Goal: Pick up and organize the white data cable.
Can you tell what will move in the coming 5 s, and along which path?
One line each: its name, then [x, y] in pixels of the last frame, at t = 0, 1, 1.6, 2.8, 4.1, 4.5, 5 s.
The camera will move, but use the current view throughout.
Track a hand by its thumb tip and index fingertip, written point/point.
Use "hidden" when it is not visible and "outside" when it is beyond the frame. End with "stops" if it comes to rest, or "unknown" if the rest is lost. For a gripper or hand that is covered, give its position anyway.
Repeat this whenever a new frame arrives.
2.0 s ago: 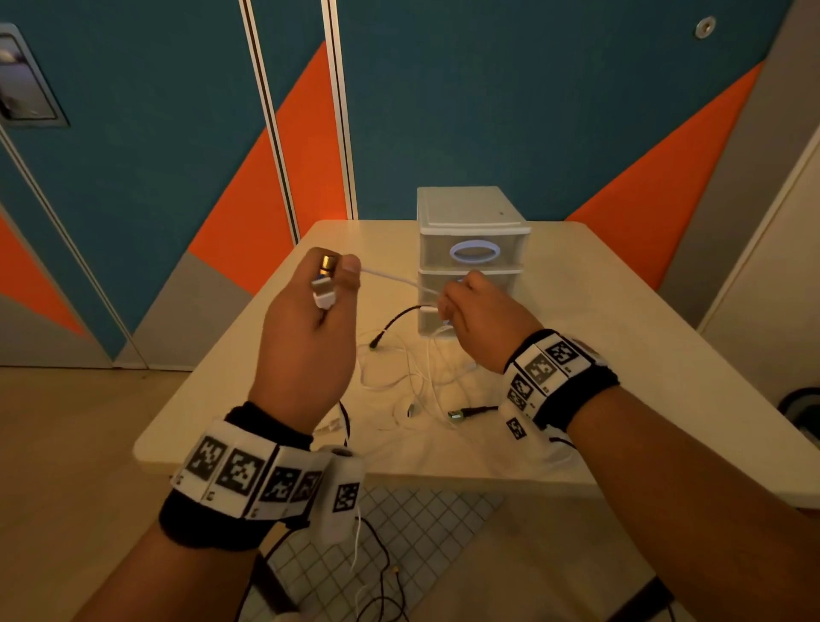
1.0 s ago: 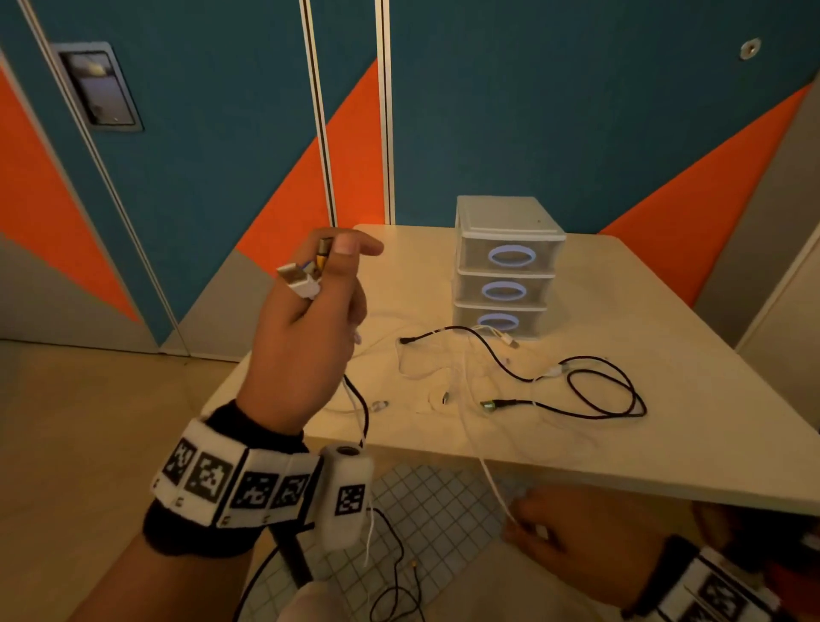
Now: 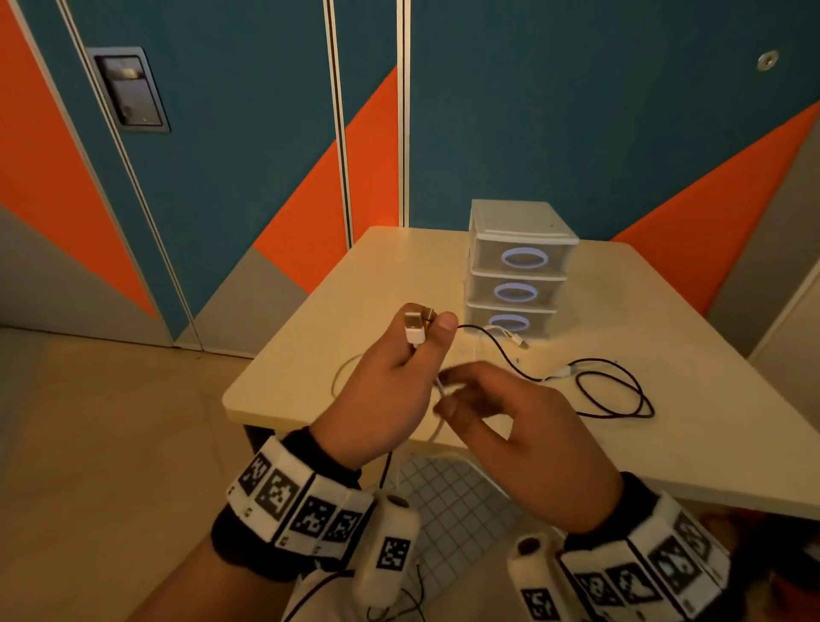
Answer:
bundle of black and white cables: [418, 327] [444, 352] [435, 329] [420, 342] [379, 315] [397, 309] [384, 288]
white USB cable: [441, 398] [464, 424] [459, 383] [435, 493] [451, 535] [428, 407] [433, 399]
left hand: [452, 317]/[439, 351] [466, 373]/[457, 373] [448, 352]/[444, 345] [453, 337]/[446, 387] [400, 304]/[392, 344] [417, 302]/[415, 336] [409, 278]/[403, 322]
right hand: [448, 397]/[434, 383] [473, 340]/[463, 310] [462, 387]/[471, 397] [479, 341]/[468, 284] [393, 404]/[389, 423] [398, 417]/[388, 451] [441, 416]/[445, 462]

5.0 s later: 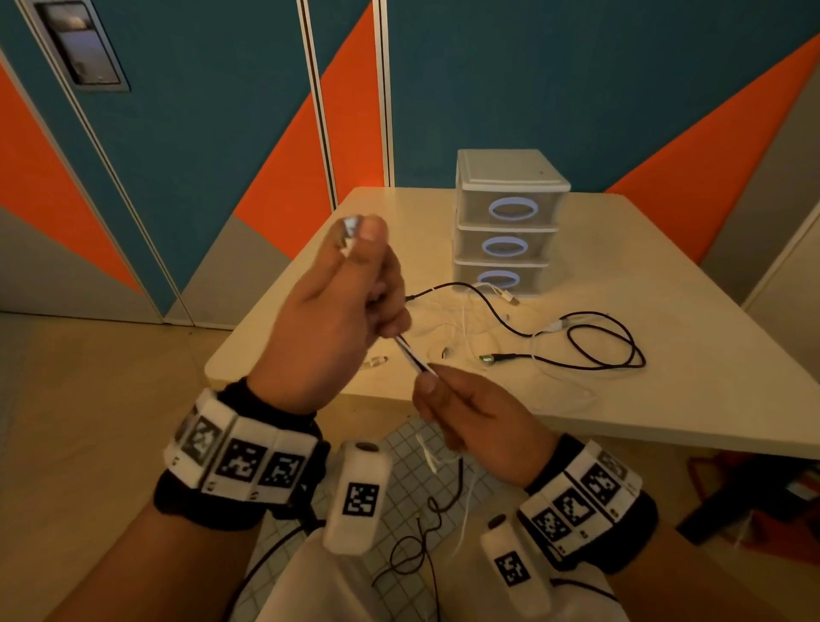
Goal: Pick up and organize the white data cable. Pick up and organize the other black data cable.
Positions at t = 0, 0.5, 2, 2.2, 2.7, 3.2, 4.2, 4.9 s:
bundle of black and white cables: [354, 237] [349, 291] [373, 391] [374, 391] [376, 388] [376, 367] [342, 279] [386, 296]
white USB cable: [413, 355] [385, 437] [377, 498] [379, 498] [378, 485] [386, 469] [420, 399] hidden
black cable with green plug: [569, 335] [569, 335] [569, 335] [569, 335] [486, 311] [497, 307] [502, 262] [527, 354]
left hand: [380, 224]/[375, 273] [384, 288]/[345, 326] [411, 380]/[376, 424] [425, 377]/[380, 419] [417, 378]/[377, 417] [420, 349]/[402, 399] [359, 248]/[394, 275] [419, 283]/[408, 292]
right hand: [423, 373]/[429, 419] [453, 465]/[434, 408] [514, 328]/[487, 318] [529, 330]/[505, 328] [491, 335]/[471, 330] [514, 281]/[508, 273] [547, 293]/[537, 308] [544, 351]/[542, 316]

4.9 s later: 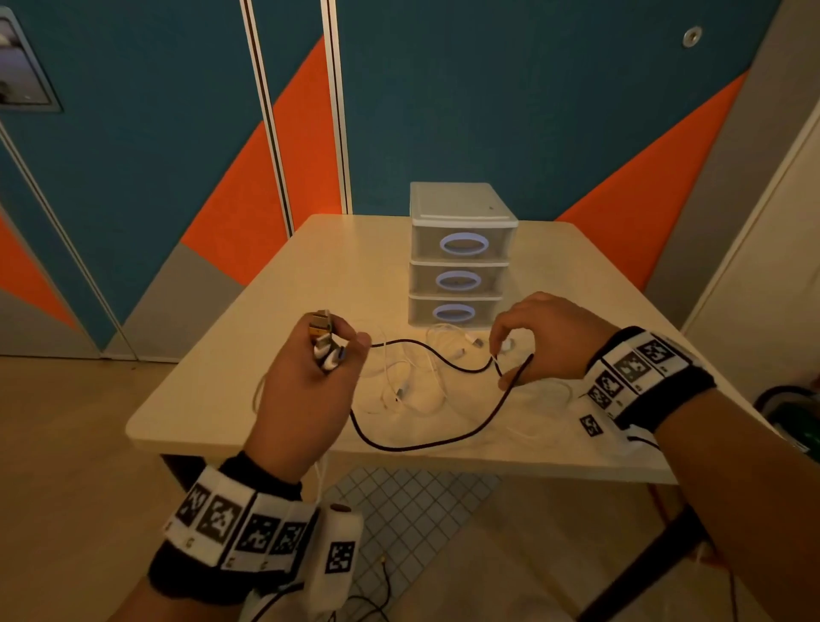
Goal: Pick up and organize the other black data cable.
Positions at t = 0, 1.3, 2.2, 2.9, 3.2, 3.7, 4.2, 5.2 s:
bundle of black and white cables: [325, 346] [387, 353] [328, 349] [437, 338] [405, 313] [294, 286] [271, 309] [353, 379]
black cable with green plug: [461, 435] [462, 335] [417, 302] [477, 321] [460, 298] [410, 280] [403, 286] [361, 514]
left hand: [362, 331]/[351, 340] [412, 343]/[396, 382] [349, 343]/[342, 317] [452, 334]/[441, 337] [433, 298]/[419, 324] [320, 256]/[321, 296] [294, 281]/[302, 318] [402, 364]/[375, 396]
right hand: [497, 393]/[495, 354] [501, 326]/[510, 321] [499, 320]/[487, 310] [469, 324]/[469, 326] [478, 306]/[487, 319] [497, 305]/[508, 296] [495, 283]/[495, 313] [429, 486]/[412, 342]

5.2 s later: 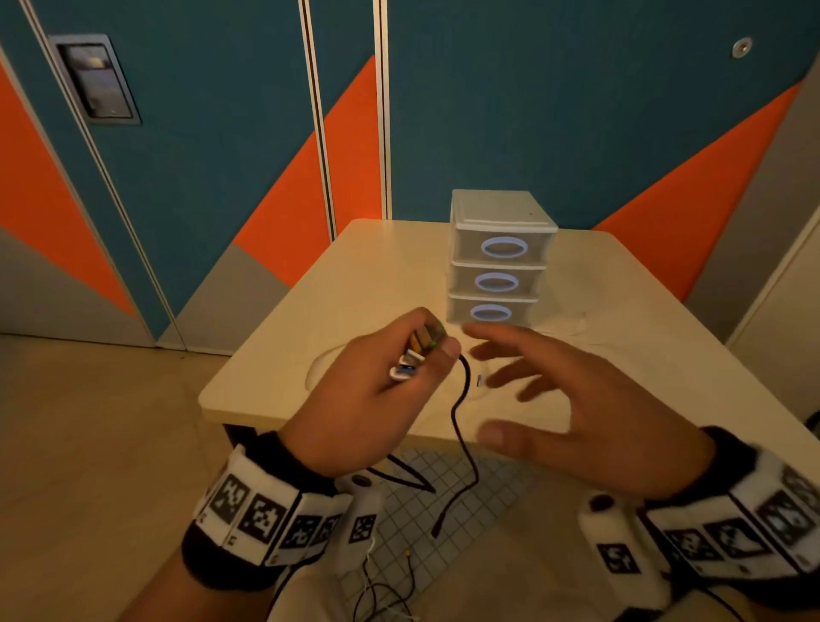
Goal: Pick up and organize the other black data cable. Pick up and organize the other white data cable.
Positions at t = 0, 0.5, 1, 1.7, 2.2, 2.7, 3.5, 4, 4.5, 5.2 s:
bundle of black and white cables: [415, 353] [370, 332] [426, 358] [372, 334] [322, 309] [365, 359] [354, 384] [378, 469] [400, 547] [407, 427]
black cable with green plug: [456, 417] [458, 469] [394, 489] [398, 462] [396, 450] [400, 416] [395, 503] hidden hidden hidden
short white USB cable: [512, 349] [512, 349] [512, 349] [512, 349] [512, 349] [512, 349] [512, 349] [512, 349] [512, 349] [483, 352]
left hand: [458, 342]/[433, 369] [403, 311]/[407, 348] [476, 349]/[456, 382] [419, 310]/[423, 363] [365, 283]/[369, 336] [420, 344]/[415, 385] [413, 378]/[373, 413] unknown
right hand: [482, 442]/[467, 324] [519, 458]/[510, 462] [446, 354]/[427, 277] [384, 462]/[382, 375] [415, 506]/[413, 542] [404, 431]/[387, 444] [416, 472]/[410, 446] [375, 439]/[350, 421] [388, 438]/[367, 409] [473, 357]/[473, 355]

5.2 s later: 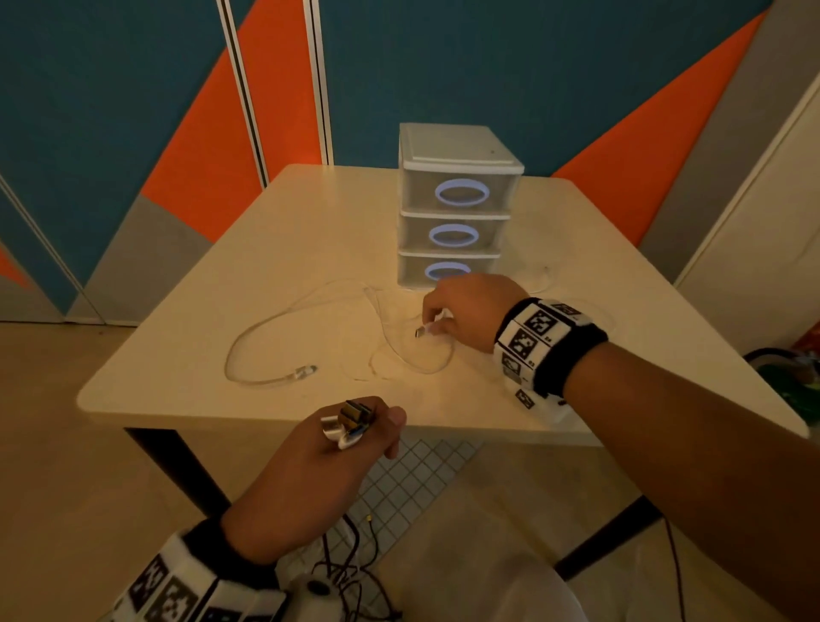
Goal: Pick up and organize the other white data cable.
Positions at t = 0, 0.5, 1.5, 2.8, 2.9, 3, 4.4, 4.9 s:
bundle of black and white cables: [347, 425] [357, 305] [201, 292] [235, 296] [235, 298] [222, 296] [294, 355] [313, 368]
short white USB cable: [439, 318] [413, 244] [379, 277] [388, 240] [388, 237] [385, 220] [440, 502] hidden
left hand: [398, 412]/[384, 460] [404, 274]/[418, 256] [236, 213]/[295, 273] [284, 237]/[295, 305] [282, 241]/[294, 306] [264, 236]/[289, 302] [357, 312]/[381, 382] unknown
right hand: [428, 325]/[429, 323] [428, 251]/[427, 250] [478, 269]/[460, 281] [474, 223]/[472, 243] [483, 208]/[476, 238] [498, 192]/[487, 233] [415, 552]/[393, 451] [367, 438]/[306, 395]

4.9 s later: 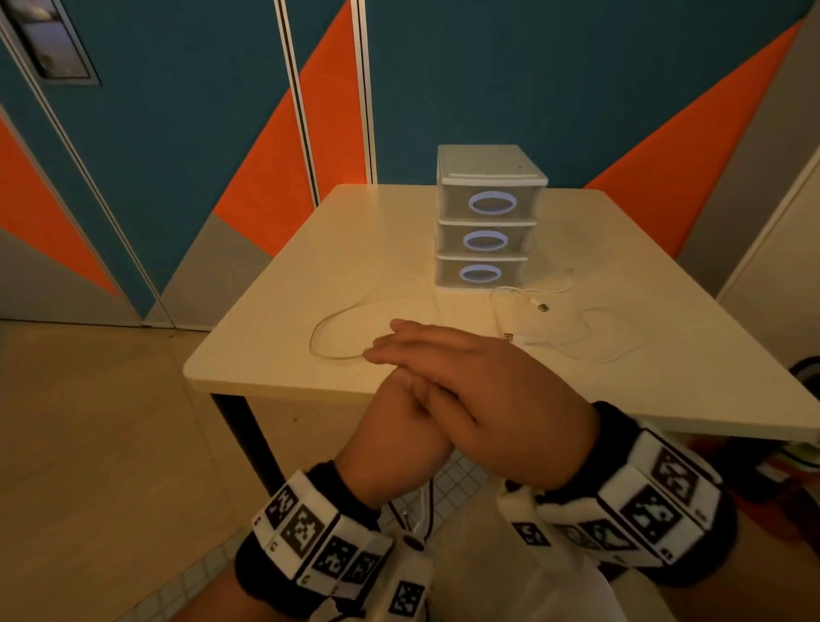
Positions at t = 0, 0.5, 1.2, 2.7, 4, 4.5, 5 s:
bundle of black and white cables: [375, 328] [384, 340] [342, 296] [446, 475] [419, 385] [444, 348] [352, 327]
thin white USB cable: [587, 339] [587, 339] [587, 339] [587, 339] [582, 275] [633, 332] [476, 358]
right hand: [415, 373]/[369, 349] [405, 435]/[401, 363] [450, 436]/[453, 483] [408, 346]/[394, 293] [570, 250]/[566, 244] [490, 358]/[501, 356] [506, 373]/[511, 390]

